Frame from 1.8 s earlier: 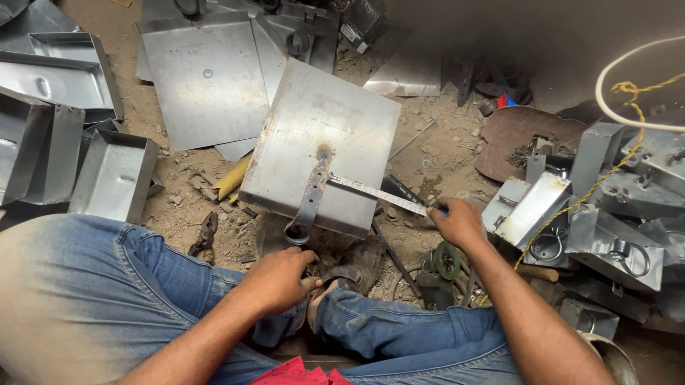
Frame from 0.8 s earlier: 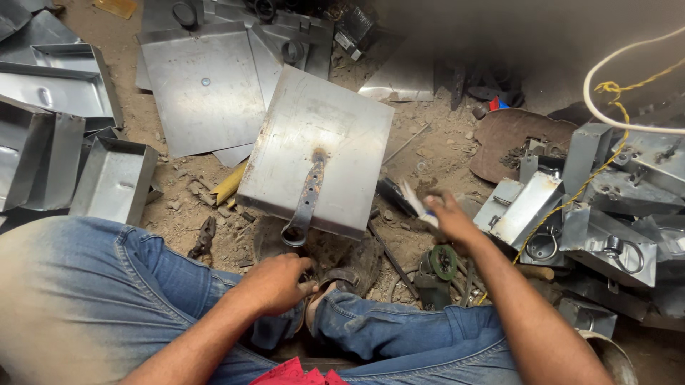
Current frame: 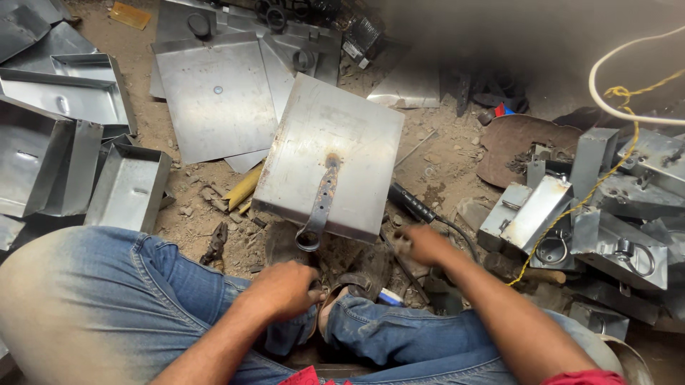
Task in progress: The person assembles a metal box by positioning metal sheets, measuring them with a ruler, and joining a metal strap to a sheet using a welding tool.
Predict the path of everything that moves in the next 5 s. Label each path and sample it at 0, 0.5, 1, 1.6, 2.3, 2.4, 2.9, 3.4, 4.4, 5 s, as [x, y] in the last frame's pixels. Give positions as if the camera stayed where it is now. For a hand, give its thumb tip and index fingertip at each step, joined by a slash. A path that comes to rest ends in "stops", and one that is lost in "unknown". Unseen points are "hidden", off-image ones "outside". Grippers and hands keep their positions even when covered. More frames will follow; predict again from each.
square metal sheet with ring strap: [333, 158] [332, 155] [335, 158] [333, 165] [339, 107] [349, 108] [322, 198] [310, 178] [273, 136] [273, 139]
left hand: [323, 299]/[310, 288] [315, 251]/[304, 252] [321, 271]/[309, 248] [306, 279]/[309, 244] [275, 101]/[282, 116] [291, 67]/[292, 83] [373, 101]/[403, 77] [239, 189]/[174, 165] [227, 141]/[214, 136] [233, 154]/[219, 141]
right hand: [399, 252]/[397, 236] [412, 197]/[424, 181] [403, 179]/[404, 186] [378, 195]/[370, 193] [412, 145]/[428, 135] [393, 153]/[441, 115] [405, 166]/[402, 191] [386, 192]/[375, 192] [346, 208]/[367, 201] [322, 216]/[328, 175]

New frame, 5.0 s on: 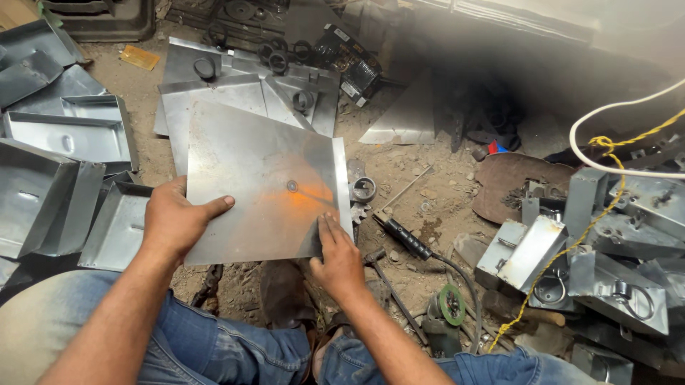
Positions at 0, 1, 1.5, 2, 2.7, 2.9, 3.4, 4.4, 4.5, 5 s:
square metal sheet with ring strap: [268, 187] [268, 189] [265, 189] [272, 194] [278, 192] [275, 192] [276, 192] [282, 215] [286, 214] [291, 214]
metal hammer: [393, 291] [393, 291] [393, 291] [393, 291] [393, 291] hidden hidden hidden hidden [381, 261]
left hand: [228, 202]/[215, 188] [234, 201]/[225, 185] [232, 201]/[228, 185] [238, 209]/[233, 190] [246, 207]/[235, 184] [244, 207]/[234, 183] [248, 207]/[235, 183] [309, 253]/[310, 213] [312, 259]/[314, 228] [338, 296]/[333, 272]
right hand: [319, 256]/[324, 214] [319, 256]/[329, 198] [325, 258]/[331, 200] [334, 265]/[334, 206] [327, 268]/[339, 206] [330, 270]/[338, 207] [320, 294]/[335, 205] [341, 273]/[338, 213] [355, 265]/[353, 219] [380, 272]/[385, 270]

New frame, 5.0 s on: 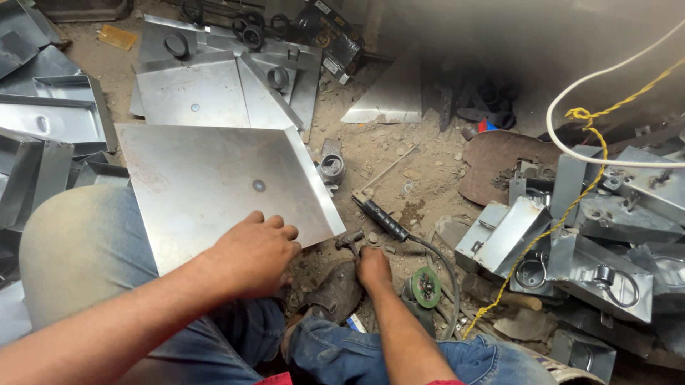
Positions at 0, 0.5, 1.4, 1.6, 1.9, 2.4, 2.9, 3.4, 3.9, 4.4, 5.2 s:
metal hammer: [356, 246] [355, 249] [386, 247] [406, 236] [429, 217] [407, 181] [309, 136] [307, 141] [300, 133] [298, 128] [295, 131]
welding electrode holder with rod: [382, 218] [382, 218] [382, 218] [382, 218] [382, 218] [382, 218] [382, 218] [382, 218] [375, 217] [378, 215] [468, 236]
left hand: [285, 280]/[284, 254] [283, 273]/[291, 256] [315, 238]/[288, 215] [316, 242]/[291, 212] [318, 232]/[299, 207] [321, 103]/[337, 102] [380, 87]/[351, 98] [386, 88]/[350, 104] [373, 88]/[309, 112] [335, 86]/[304, 92] [328, 84]/[307, 94]
right hand: [356, 258]/[362, 256] [353, 257]/[359, 252] [383, 230]/[392, 227] [397, 213]/[403, 214] [414, 185]/[415, 192] [426, 157]/[392, 171] [338, 106]/[313, 111] [343, 104]/[309, 105] [376, 210]/[386, 201] [379, 226]/[386, 212] [442, 256]/[461, 236]

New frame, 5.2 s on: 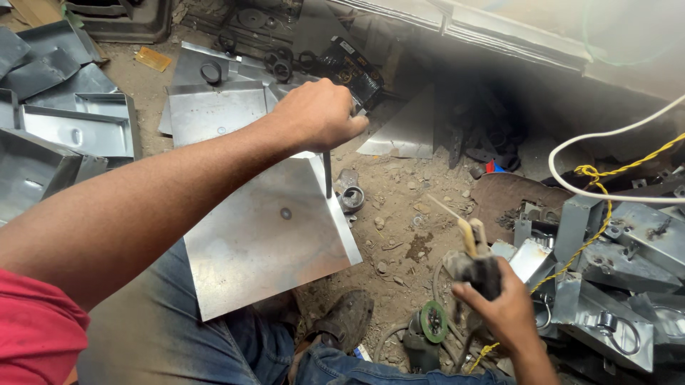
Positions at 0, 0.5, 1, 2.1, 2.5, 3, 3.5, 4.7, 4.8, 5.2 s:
welding electrode holder with rod: [481, 267] [451, 308] [400, 286] [392, 296] [389, 289] [389, 287] [388, 290] [389, 308] [389, 310] [390, 292]
left hand: [358, 120]/[337, 127] [363, 132]/[346, 138] [363, 131]/[347, 137] [362, 131]/[346, 136] [363, 133]/[349, 137] [362, 134]/[345, 143] [361, 132]/[346, 136] stops
right hand: [456, 286]/[473, 267] [425, 333]/[446, 292] [377, 306]/[398, 285] [374, 316]/[391, 290] [369, 307]/[385, 281] [370, 305]/[383, 285] [369, 312]/[387, 284] [368, 327]/[379, 304] [369, 330]/[381, 303] [370, 314]/[382, 291]

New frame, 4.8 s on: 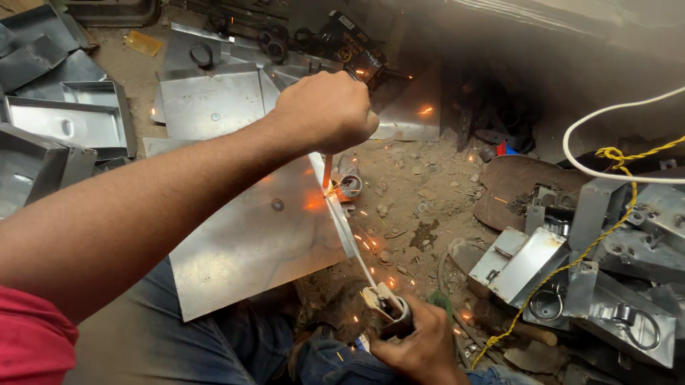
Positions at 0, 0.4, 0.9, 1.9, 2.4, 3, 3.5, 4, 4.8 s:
welding electrode holder with rod: [391, 312] [390, 293] [389, 294] [390, 294] [391, 292] [393, 290] [392, 289] [398, 299] [395, 287]
left hand: [361, 119]/[343, 124] [359, 119]/[342, 123] [356, 118]/[342, 129] [354, 117]/[342, 128] [354, 115]/[336, 130] [352, 120]/[334, 137] [348, 124]/[330, 142] [361, 114]/[344, 117] [354, 118]/[339, 128]
right hand: [369, 330]/[382, 302] [371, 313]/[384, 290] [370, 311]/[384, 291] [372, 312]/[385, 288] [373, 311]/[386, 279] [374, 308]/[388, 283] [373, 308]/[392, 290] [377, 315]/[392, 291] [376, 306]/[392, 287]

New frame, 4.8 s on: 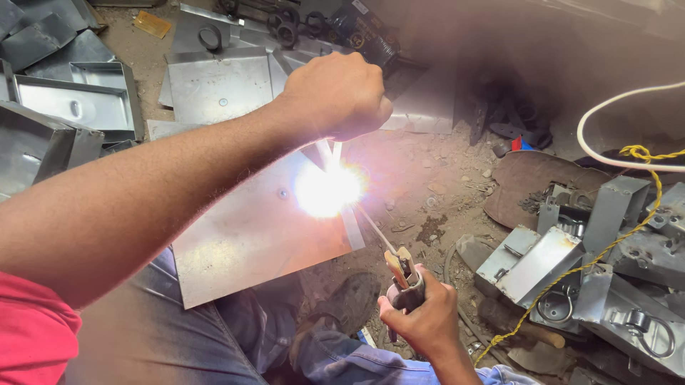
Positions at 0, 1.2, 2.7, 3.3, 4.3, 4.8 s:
square metal sheet with ring strap: [258, 212] [258, 212] [258, 212] [262, 198] [292, 182] [290, 185]
metal hammer: [337, 151] [336, 153] [375, 268] [417, 252] [400, 218] [393, 222]
welding electrode holder with rod: [406, 281] [444, 265] [375, 217] stops
left hand: [366, 107]/[349, 118] [370, 103]/[352, 107] [388, 265]/[358, 248] [183, 169]/[150, 173] [229, 122]/[226, 157] [225, 125]/[223, 157]
right hand: [382, 300]/[398, 281] [412, 275]/[435, 265] [345, 248]/[348, 238] [397, 249]/[401, 237] [388, 216]/[391, 203] [382, 219]/[388, 208]

